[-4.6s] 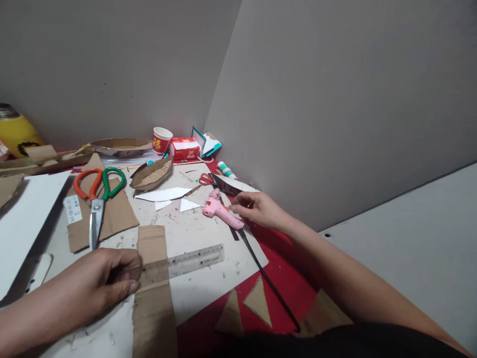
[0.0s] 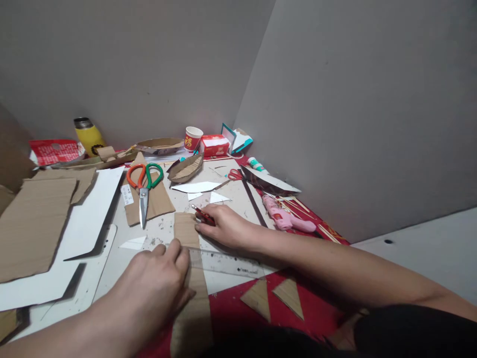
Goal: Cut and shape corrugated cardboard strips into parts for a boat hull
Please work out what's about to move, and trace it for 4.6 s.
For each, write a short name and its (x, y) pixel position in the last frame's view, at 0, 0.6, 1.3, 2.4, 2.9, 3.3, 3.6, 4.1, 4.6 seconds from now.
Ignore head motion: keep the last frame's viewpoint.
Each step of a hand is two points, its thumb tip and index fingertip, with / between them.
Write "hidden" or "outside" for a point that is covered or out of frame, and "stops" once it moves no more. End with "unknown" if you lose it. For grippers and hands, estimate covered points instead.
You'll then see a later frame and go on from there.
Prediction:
clear plastic ruler: (215, 262) (209, 250) (204, 244) (204, 240) (203, 240) (202, 238) (203, 236) (210, 220) (202, 238)
long corrugated cardboard strip: (194, 283) (202, 277) (204, 268) (198, 265) stops
red pencil: (205, 217) (218, 228) (231, 230) (234, 229) (233, 230) (232, 230) (232, 229) (238, 221) (233, 238)
left hand: (182, 281)/(183, 263) (206, 297)/(193, 253) (201, 292)/(207, 269) (205, 291)/(209, 264) (203, 286)/(208, 264) (202, 285)/(208, 264) (205, 288)/(209, 266) (205, 291)/(212, 266) (182, 223)/(178, 218)
right hand: (199, 225)/(203, 229) (211, 255)/(207, 237) (229, 237)/(215, 232) (229, 230)/(218, 226) (229, 231)/(218, 227) (226, 229)/(216, 225) (228, 227)/(218, 223) (231, 225)/(220, 215) (220, 262)/(203, 228)

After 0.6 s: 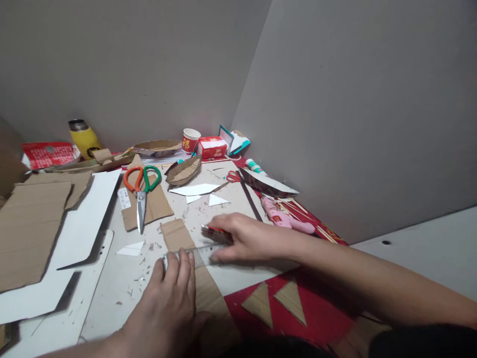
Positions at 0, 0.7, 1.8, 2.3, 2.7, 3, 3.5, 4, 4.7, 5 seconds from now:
clear plastic ruler: (209, 256) (204, 249) (204, 244) (202, 244) (202, 243) (203, 241) (210, 224) (202, 243) (198, 261) (199, 259)
long corrugated cardboard strip: (203, 283) (203, 270) (199, 272) stops
red pencil: (218, 233) (231, 235) (234, 233) (233, 234) (232, 234) (232, 233) (238, 224) (234, 243) (228, 256) (228, 258)
left hand: (207, 305)/(193, 259) (202, 300)/(207, 275) (205, 299)/(209, 270) (203, 293)/(208, 270) (202, 293)/(209, 270) (206, 296)/(210, 271) (206, 298)/(213, 271) (182, 228)/(177, 223) (181, 236)/(179, 222) (178, 238)/(183, 225)
right hand: (211, 261)/(207, 242) (229, 241)/(215, 237) (229, 234)/(218, 230) (229, 235)/(217, 231) (226, 233)/(216, 229) (228, 231)/(218, 226) (231, 229)/(220, 218) (221, 268)/(203, 232) (216, 281)/(195, 258) (219, 284)/(197, 259)

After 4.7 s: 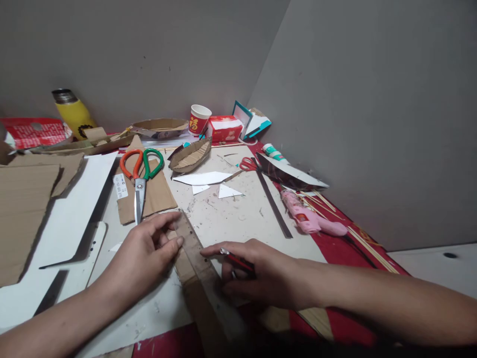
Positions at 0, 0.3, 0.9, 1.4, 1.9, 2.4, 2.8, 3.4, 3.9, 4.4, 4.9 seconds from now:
clear plastic ruler: (203, 266) (204, 264) (203, 274) (201, 273) (205, 266) (215, 255) (226, 234) (222, 225) (216, 231) (224, 251) (224, 251)
long corrugated cardboard strip: (204, 291) (204, 291) (204, 291) (204, 291) (204, 291) (204, 291) (204, 291) (189, 287) (193, 281) (190, 293) (178, 291)
red pencil: (240, 263) (240, 265) (242, 248) (250, 236) (239, 272) (242, 258) (263, 230) (261, 217) (249, 225) (207, 208) (211, 202)
left hand: (183, 236)/(181, 216) (179, 237)/(186, 221) (188, 270)/(195, 234) (189, 276)/(193, 236) (190, 265)/(190, 230) (185, 260)/(179, 218) (185, 257)/(184, 214) (178, 234)/(173, 202) (175, 219)/(179, 217) (180, 225)/(190, 228) (191, 240)/(203, 231)
right hand: (225, 293)/(199, 261) (229, 296)/(202, 263) (223, 263)/(214, 257) (225, 242)/(221, 249) (229, 307)/(201, 259) (235, 278)/(206, 240) (247, 250)/(239, 250) (239, 232)/(246, 235) (230, 238)/(236, 244) (178, 232)/(190, 228) (182, 222)/(192, 223)

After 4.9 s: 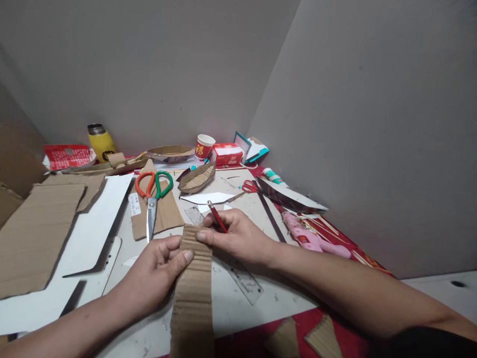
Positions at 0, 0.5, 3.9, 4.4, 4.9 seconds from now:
long corrugated cardboard strip: (193, 294) (184, 295) (208, 300) stops
left hand: (202, 253)/(212, 247) (208, 265)/(213, 253) (205, 281)/(209, 267) (207, 283)/(211, 267) (206, 264)/(204, 259)
right hand: (194, 237)/(202, 239) (196, 245)/(208, 248) unknown

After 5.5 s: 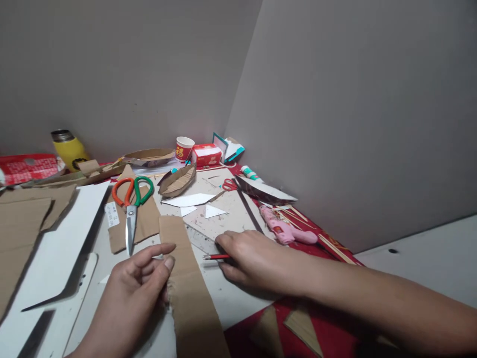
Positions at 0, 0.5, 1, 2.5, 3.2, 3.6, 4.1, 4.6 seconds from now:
clear plastic ruler: (212, 249) (215, 239) (234, 250) (192, 276) (185, 284) (184, 287) (181, 291) (165, 306)
red pencil: (219, 257) (219, 251) (253, 227) (221, 270) (228, 240) (226, 238) (221, 238) (222, 241)
left hand: (180, 255)/(174, 247) (181, 258)/(179, 251) (181, 271)/(187, 266) (187, 259)/(172, 229) (181, 255)/(175, 227) (175, 254)/(175, 230) (173, 256)/(176, 234) (164, 256)/(169, 237)
right hand: (228, 263)/(226, 256) (236, 240)/(232, 248) (234, 254)/(247, 248) (208, 307)/(211, 290) (209, 246)/(214, 251) (211, 241)/(216, 252) (208, 248)/(205, 244) (208, 251)/(206, 250)

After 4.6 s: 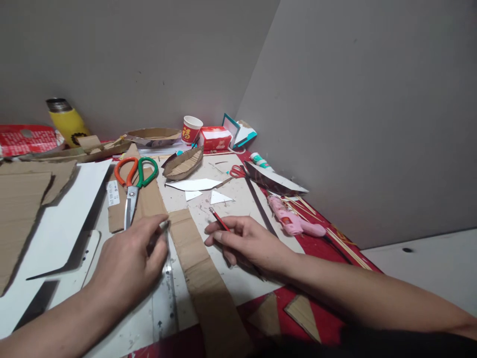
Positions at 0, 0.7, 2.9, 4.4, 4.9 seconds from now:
clear plastic ruler: (164, 286) (164, 286) (157, 250) (177, 228) (179, 251)
red pencil: (225, 227) (223, 229) (234, 241) (223, 238) (222, 238)
left hand: (164, 238)/(170, 220) (164, 237)/(165, 210) (183, 288)/(196, 265) (169, 278)/(193, 270) (161, 278)/(185, 270)
right hand: (210, 236)/(208, 235) (210, 237)/(205, 236) (213, 235)/(205, 234) (208, 249)/(213, 255) (207, 251)/(208, 256)

